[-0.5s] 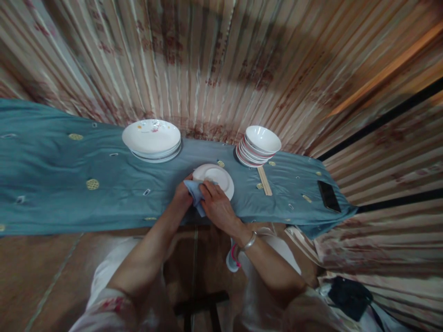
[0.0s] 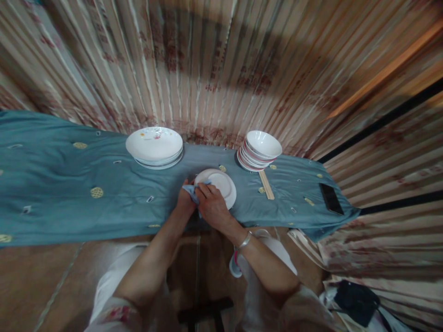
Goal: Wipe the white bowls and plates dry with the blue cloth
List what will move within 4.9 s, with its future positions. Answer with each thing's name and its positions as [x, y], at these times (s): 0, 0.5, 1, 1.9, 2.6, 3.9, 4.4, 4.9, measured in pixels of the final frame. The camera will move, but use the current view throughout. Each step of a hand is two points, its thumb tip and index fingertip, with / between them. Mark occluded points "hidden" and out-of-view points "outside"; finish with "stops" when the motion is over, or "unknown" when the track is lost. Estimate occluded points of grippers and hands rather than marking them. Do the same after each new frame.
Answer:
blue cloth: [191, 192] [190, 186] [189, 179] [217, 172] [231, 179] [227, 201] [223, 205] [214, 202]
right hand: [199, 201]/[193, 190] [193, 191]/[190, 189] [194, 178]/[195, 178] [220, 167]/[220, 171] [234, 179]/[232, 180] [229, 212]/[232, 196] [224, 217]/[223, 198] [217, 216]/[214, 197]

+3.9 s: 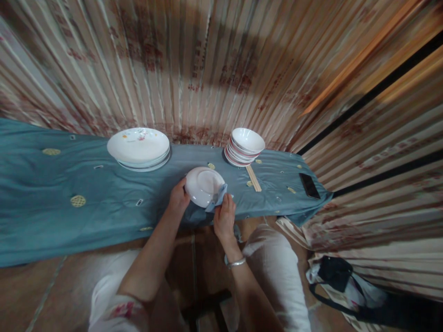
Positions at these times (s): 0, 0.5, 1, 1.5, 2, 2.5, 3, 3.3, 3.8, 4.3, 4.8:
blue cloth: [218, 197] [214, 202] [206, 199] [194, 196] [192, 186] [192, 180] [196, 172] [200, 170] [210, 173] [215, 179] [215, 190]
right hand: [220, 207]/[222, 193] [216, 213]/[214, 194] [209, 213]/[205, 195] [202, 206]/[196, 190] [198, 197]/[194, 181] [196, 188]/[194, 174] [195, 181]/[197, 169] [197, 179]/[200, 169] [205, 181]/[208, 172] [210, 188]/[213, 177] [214, 202]/[214, 186]

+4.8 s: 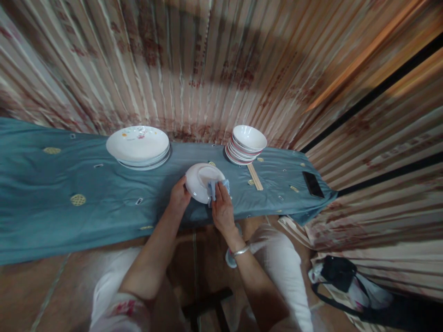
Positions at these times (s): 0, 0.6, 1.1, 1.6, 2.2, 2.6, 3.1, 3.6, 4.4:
plain white plate: [205, 183] [206, 183] [207, 182] [207, 184] [204, 185] [203, 183] [205, 183] [206, 182] [211, 170]
blue cloth: [216, 189] [202, 194] [191, 181] [194, 167] [211, 166] [218, 172] [220, 187] [210, 197] [220, 182]
left hand: [187, 177]/[188, 171] [187, 176]/[190, 172] [188, 179]/[188, 176] [189, 175]/[191, 172] [188, 177]/[188, 173] [188, 176]/[188, 171] [189, 174]/[189, 169] [187, 173]/[188, 169] [213, 169]/[205, 163]
right hand: [215, 201]/[215, 184] [205, 208]/[201, 191] [194, 192]/[190, 178] [196, 175]/[194, 166] [212, 175]/[210, 166] [218, 181]/[217, 172] [223, 193]/[219, 184] [215, 199]/[208, 193] [222, 182]/[219, 187]

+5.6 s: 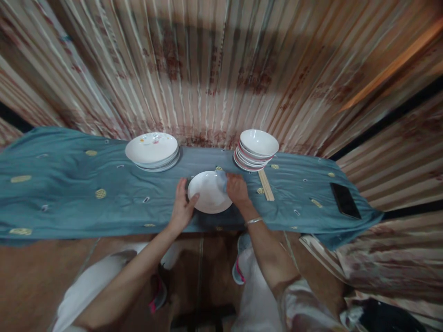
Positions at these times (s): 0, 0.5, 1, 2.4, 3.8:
plain white plate: [210, 192] [209, 194] [212, 193] [211, 192] [253, 196]
blue cloth: [222, 180] [206, 175] [186, 191] [241, 195] [271, 189]
left hand: [199, 193]/[190, 180] [182, 186]/[186, 188] [173, 185]/[182, 189] [190, 192]/[188, 188] [237, 200]/[235, 196]
right hand: [228, 179]/[224, 177] [213, 176]/[207, 174] [197, 190]/[184, 189] [245, 194]/[238, 195] [279, 193]/[271, 195]

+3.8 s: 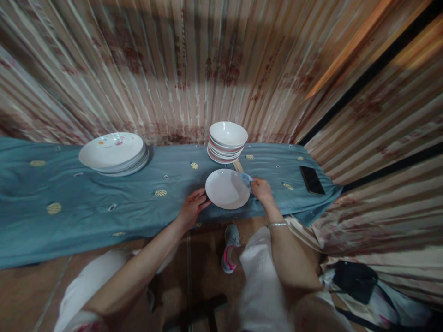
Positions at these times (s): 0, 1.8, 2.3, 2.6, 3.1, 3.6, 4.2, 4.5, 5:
blue cloth: [246, 180] [150, 166] [146, 165] [144, 164] [171, 195] [194, 206] [197, 207] [187, 183] [154, 196]
white plate with flower pattern: [111, 150] [111, 152] [109, 151] [103, 149] [133, 170] [158, 188] [161, 188] [155, 189] [157, 187]
left hand: [209, 195]/[209, 191] [102, 166]/[81, 165] [110, 165]/[88, 156] [105, 164]/[78, 156] [129, 190]/[112, 174] [149, 202]/[140, 188] [150, 202]/[140, 186] [150, 201]/[140, 186] [141, 199]/[143, 186]
right hand: [253, 182]/[247, 185] [141, 153]/[145, 146] [137, 152]/[136, 146] [130, 149]/[131, 144] [168, 181]/[173, 167] [193, 190]/[193, 188] [197, 191]/[197, 193] [187, 182]/[186, 179] [151, 215]/[141, 205]

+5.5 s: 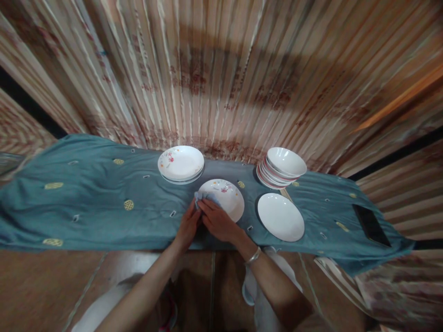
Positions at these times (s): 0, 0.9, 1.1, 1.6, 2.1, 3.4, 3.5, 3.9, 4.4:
blue cloth: [206, 198] [208, 190] [222, 192] [226, 187] [231, 195] [215, 217] [213, 217] [209, 215] [201, 201]
right hand: [203, 216]/[194, 201] [207, 202]/[200, 190] [210, 201]/[205, 190] [224, 200]/[219, 190] [232, 204]/[226, 199] [227, 221]/[214, 221] [225, 221]/[211, 220] [218, 218]/[202, 215] [210, 210]/[196, 200]

